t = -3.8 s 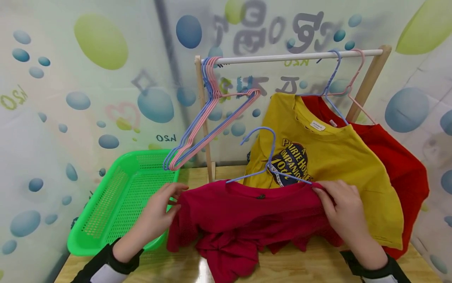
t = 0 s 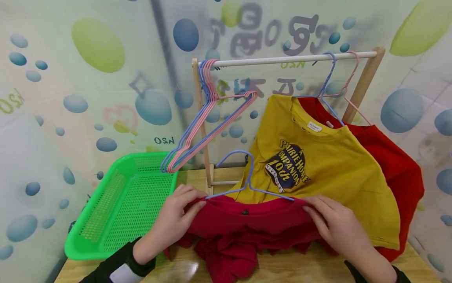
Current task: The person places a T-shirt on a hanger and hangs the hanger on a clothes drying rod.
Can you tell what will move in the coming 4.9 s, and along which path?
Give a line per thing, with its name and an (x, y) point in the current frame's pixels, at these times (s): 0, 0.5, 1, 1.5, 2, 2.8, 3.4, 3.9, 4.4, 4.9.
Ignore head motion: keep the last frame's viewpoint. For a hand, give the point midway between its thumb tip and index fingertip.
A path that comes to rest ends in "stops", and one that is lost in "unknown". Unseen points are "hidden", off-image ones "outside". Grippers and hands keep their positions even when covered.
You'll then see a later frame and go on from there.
crimson T-shirt: (247, 228) (250, 222) (259, 212) (263, 204) (266, 193) (266, 176) (273, 162) (273, 160) (273, 167) hidden
blue clothes hanger: (248, 184) (259, 178) (282, 162) (298, 150) (306, 130) (308, 103) (316, 90) (315, 80) (309, 87) hidden
left hand: (213, 200) (212, 199) (222, 226) (224, 219) (222, 217) stops
right hand: (308, 207) (315, 207) (331, 207) (341, 202) (337, 186) (334, 157) (340, 139) (341, 132) (337, 133) unknown

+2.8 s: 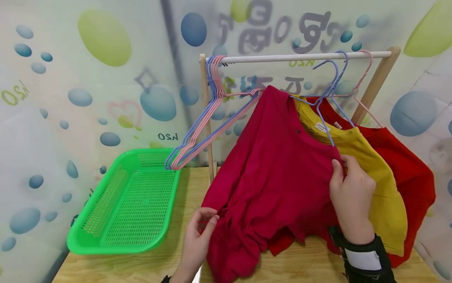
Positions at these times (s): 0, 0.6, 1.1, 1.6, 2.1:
crimson T-shirt: (272, 177) (279, 163) (280, 161) (279, 168) hidden
blue clothes hanger: (318, 103) (327, 89) (327, 79) (320, 86) hidden
right hand: (343, 159) (350, 141) (351, 133) (347, 135) unknown

